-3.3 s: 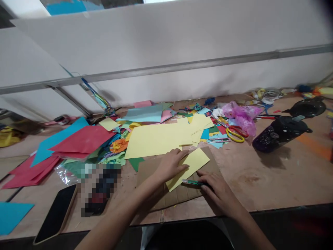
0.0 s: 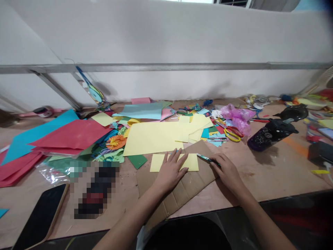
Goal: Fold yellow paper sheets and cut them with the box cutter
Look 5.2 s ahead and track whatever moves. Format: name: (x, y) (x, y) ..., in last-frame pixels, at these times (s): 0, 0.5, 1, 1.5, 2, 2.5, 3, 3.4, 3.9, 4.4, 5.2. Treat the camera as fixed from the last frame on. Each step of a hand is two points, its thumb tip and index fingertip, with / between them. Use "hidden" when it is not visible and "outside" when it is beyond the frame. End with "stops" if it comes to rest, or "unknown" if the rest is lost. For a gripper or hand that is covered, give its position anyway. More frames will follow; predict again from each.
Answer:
green box cutter: (208, 159) (209, 165) (209, 171) (208, 171) (208, 172) (207, 173) (206, 174) (203, 174) (202, 172) (200, 173) (198, 174)
right hand: (213, 161)/(208, 160) (212, 166)/(208, 165) (214, 172)/(209, 170) (215, 172)/(210, 171) (214, 173)/(209, 172) (212, 174)/(208, 174) (210, 174)/(205, 173) (207, 174)/(202, 173) (207, 173)/(202, 172) (205, 174)/(200, 172) (202, 175)/(196, 173)

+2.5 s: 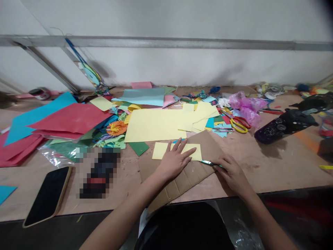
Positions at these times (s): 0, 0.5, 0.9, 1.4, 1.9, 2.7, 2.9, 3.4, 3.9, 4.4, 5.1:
green box cutter: (210, 163) (209, 164) (206, 164) (205, 162) (203, 163) (200, 164) (199, 164) (196, 166) (195, 166) (193, 167) (187, 171)
yellow paper sheet: (177, 151) (177, 152) (178, 152) (178, 153) (179, 154) (182, 153) (182, 154) (185, 155) (184, 154) (187, 154) (188, 155)
left hand: (190, 157)/(196, 149) (191, 157)/(196, 149) (191, 157)/(196, 149) (185, 155)/(189, 146) (186, 156)/(191, 146) (184, 154)/(188, 144) (182, 157)/(186, 146) (186, 156)/(188, 145) (181, 158)/(184, 147) (181, 159)/(184, 148) (180, 161)/(183, 149)
right hand: (216, 165)/(211, 164) (214, 164)/(208, 164) (211, 165)/(205, 163) (210, 163)/(205, 162) (209, 164)/(203, 162) (205, 165)/(199, 163) (205, 165)/(200, 163) (200, 167)/(194, 165) (200, 167)/(194, 165) (198, 168)/(193, 167) (193, 171)/(187, 170)

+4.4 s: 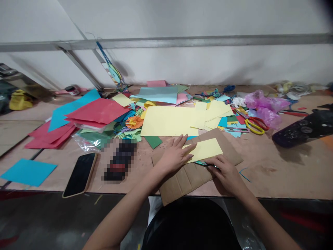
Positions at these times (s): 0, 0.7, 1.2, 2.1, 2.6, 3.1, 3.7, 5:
green box cutter: (204, 164) (198, 167) (194, 168) (196, 173) stops
yellow paper strip: hidden hidden hidden (204, 143) (209, 115) (217, 123) (215, 122) (211, 122)
left hand: (192, 155)/(195, 145) (191, 157)/(194, 145) (187, 159)/(190, 147) (186, 148)/(184, 148) (196, 117)/(193, 117) (199, 134)/(201, 126) (198, 120)/(200, 121) (200, 147)/(197, 139)
right hand: (209, 165)/(204, 163) (204, 167)/(198, 166) (200, 169)/(195, 168) (204, 174)/(199, 173) stops

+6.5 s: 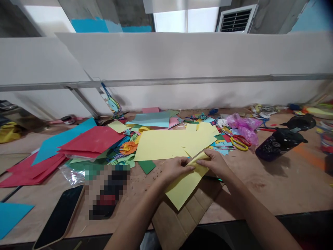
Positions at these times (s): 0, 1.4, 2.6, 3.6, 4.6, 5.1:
yellow paper sheet: (188, 181) (186, 183) (185, 180) (185, 186) (196, 167) (195, 165)
left hand: (195, 168)/(190, 170) (190, 170)/(187, 179) (189, 166)/(186, 172) (191, 168)/(189, 176) (188, 165)/(185, 170) (190, 163)/(184, 168)
right hand: (196, 162)/(199, 162) (199, 160)/(204, 166) (199, 160)/(199, 160) (199, 158)/(203, 162) (208, 149)/(214, 154) (210, 146)/(211, 150)

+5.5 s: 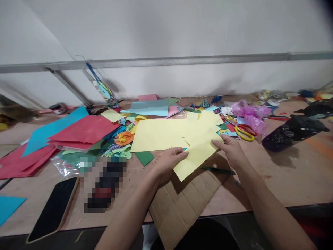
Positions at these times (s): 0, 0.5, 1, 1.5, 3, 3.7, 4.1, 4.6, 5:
green box cutter: (219, 170) (219, 170) (219, 170) (219, 170) (227, 170) (228, 170) (228, 169) (227, 177) (222, 178)
yellow paper sheet: (198, 156) (198, 156) (196, 148) (197, 148) (187, 167) (185, 168) (185, 168) (183, 164) (184, 163)
left hand: (192, 153)/(186, 159) (192, 152)/(188, 160) (191, 148)/(187, 153) (191, 150)/(186, 155) (193, 180)/(197, 162) (194, 179)/(197, 158) (194, 179)/(197, 156) (191, 171)/(194, 156) (201, 180)/(206, 169)
right hand: (211, 141)/(211, 140) (212, 139)/(213, 137) (203, 147)/(207, 153) (201, 149)/(206, 153) (235, 175)/(232, 174) (233, 174)/(225, 169) (232, 173)/(225, 170) (232, 178)/(224, 176) (228, 181)/(218, 174)

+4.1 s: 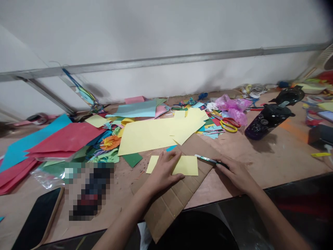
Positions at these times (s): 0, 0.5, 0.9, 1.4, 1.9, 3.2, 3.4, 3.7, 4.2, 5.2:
green box cutter: (211, 160) (210, 167) (206, 169) (206, 173) (206, 172) (205, 174) (204, 174) (203, 174) (205, 172) (202, 171)
left hand: (182, 175)/(183, 152) (180, 167)/(182, 153) (188, 174)/(194, 163) unknown
right hand: (216, 164)/(210, 162) (217, 169)/(210, 168) (213, 172)/(205, 167) (215, 175)/(205, 170) (215, 175)/(206, 170) (214, 177)/(206, 173) (214, 177)/(205, 173) (213, 178)/(204, 173) (212, 175)/(204, 170) (210, 174)/(202, 169)

